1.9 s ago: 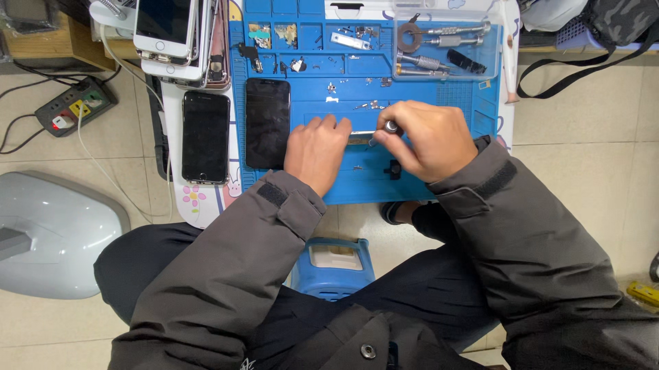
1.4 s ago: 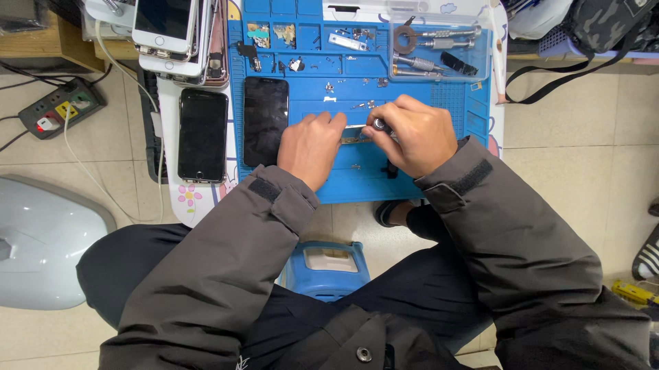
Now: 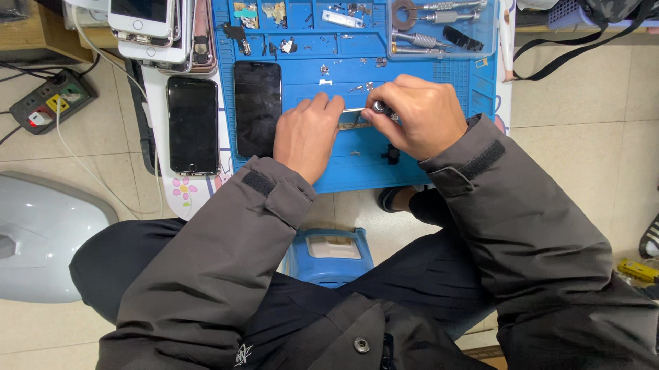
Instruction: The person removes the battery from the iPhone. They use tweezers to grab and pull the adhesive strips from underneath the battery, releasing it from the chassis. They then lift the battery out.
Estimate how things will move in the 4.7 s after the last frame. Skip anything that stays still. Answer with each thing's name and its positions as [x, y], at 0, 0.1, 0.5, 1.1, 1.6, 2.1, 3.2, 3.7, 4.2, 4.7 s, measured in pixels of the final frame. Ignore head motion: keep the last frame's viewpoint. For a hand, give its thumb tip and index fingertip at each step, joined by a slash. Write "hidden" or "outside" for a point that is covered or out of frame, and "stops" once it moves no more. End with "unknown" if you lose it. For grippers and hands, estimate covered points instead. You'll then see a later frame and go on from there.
right hand: [368, 108]/[372, 105] [368, 108]/[372, 105] [368, 108]/[372, 106] [349, 99]/[358, 102] [359, 109]/[350, 89] [363, 104]/[354, 89] [358, 108]/[360, 99] [361, 105]/[353, 95] [361, 111]/[352, 97] [363, 108]/[362, 104]

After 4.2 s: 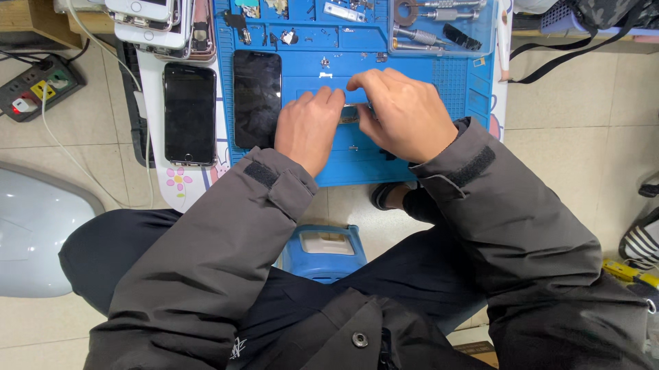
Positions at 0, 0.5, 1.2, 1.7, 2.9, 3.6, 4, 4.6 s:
blue precision screwdriver: hidden hidden hidden hidden hidden [440, 58] [423, 72] [374, 125]
left hand: [328, 114]/[338, 96] [330, 115]/[338, 97] [344, 124]/[335, 111] [343, 123]/[336, 113] [344, 118]/[336, 107] [343, 116]/[335, 114] [347, 126]/[335, 113] [331, 122]/[337, 99]
right hand: [362, 103]/[354, 89] [364, 100]/[363, 96] [360, 103]/[357, 82] [367, 107]/[357, 90] [364, 106]/[356, 94] [444, 43]/[444, 36] [421, 58]/[420, 56] [372, 118]/[368, 119]

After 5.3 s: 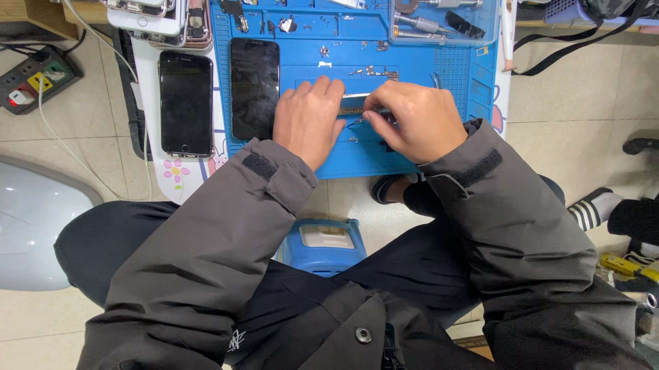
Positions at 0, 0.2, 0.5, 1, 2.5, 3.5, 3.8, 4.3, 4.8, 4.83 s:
blue precision screwdriver: [375, 115] [376, 116] [372, 118] [379, 115] [411, 90] outside [449, 13] [368, 96] stops
left hand: [340, 120]/[338, 92] [341, 121]/[337, 89] [342, 122]/[337, 91] [343, 122]/[337, 93] [354, 121]/[339, 91] [339, 108]/[334, 96] [321, 104]/[334, 104] [327, 107]/[337, 88] stops
right hand: [368, 110]/[369, 110] [368, 111]/[370, 109] [368, 115]/[371, 113] [371, 113]/[375, 111] [399, 86]/[402, 85] [472, 3]/outside [453, 9]/outside [355, 94]/[359, 99] stops

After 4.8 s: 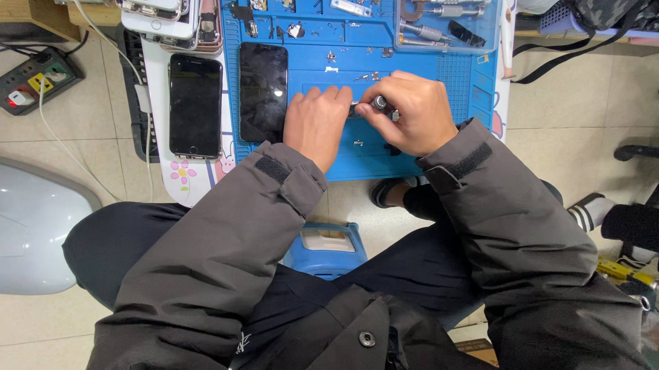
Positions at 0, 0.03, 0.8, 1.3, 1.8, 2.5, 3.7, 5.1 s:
right hand: [363, 101]/[365, 104] [364, 101]/[365, 104] [365, 101]/[366, 103] [364, 100]/[365, 101] [364, 86]/[357, 82] [360, 88]/[356, 81] [360, 93]/[351, 83] [372, 102]/[368, 96]

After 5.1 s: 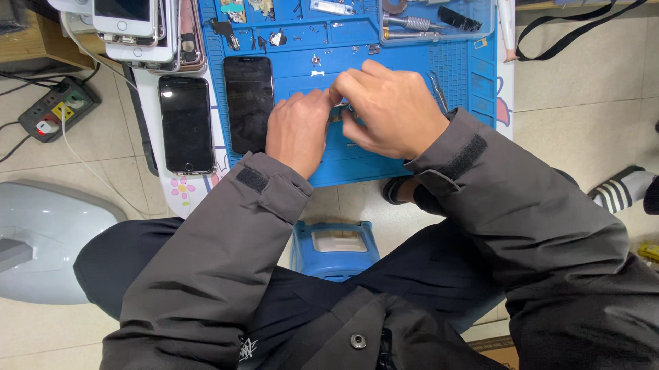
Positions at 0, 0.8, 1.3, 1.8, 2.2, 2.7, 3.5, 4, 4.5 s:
blue precision screwdriver: hidden hidden outside [435, 11] [426, 21] stops
silver precision screwdriver: outside outside outside outside outside [455, 12] [345, 108] [343, 105] [336, 105]
opened iPhone with raised screen: [337, 113] [337, 112] [351, 108] [351, 110] [350, 109] [350, 108] [339, 111] stops
right hand: [351, 105]/[346, 99] [351, 101]/[341, 93] outside [443, 12]/outside outside [432, 9]/[444, 5] [345, 104]/[340, 93] [344, 102]/[339, 91] [338, 102]/[331, 89]

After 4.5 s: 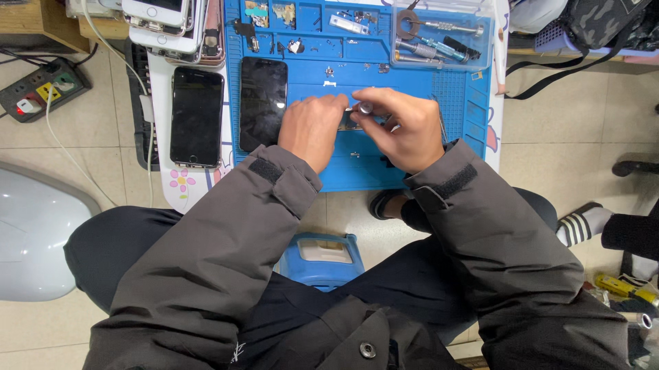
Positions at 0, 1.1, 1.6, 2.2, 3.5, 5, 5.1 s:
right hand: [357, 109]/[353, 96] [364, 97]/[351, 91] [360, 99]/[346, 95] [356, 103]/[349, 96] [366, 104]/[361, 100] stops

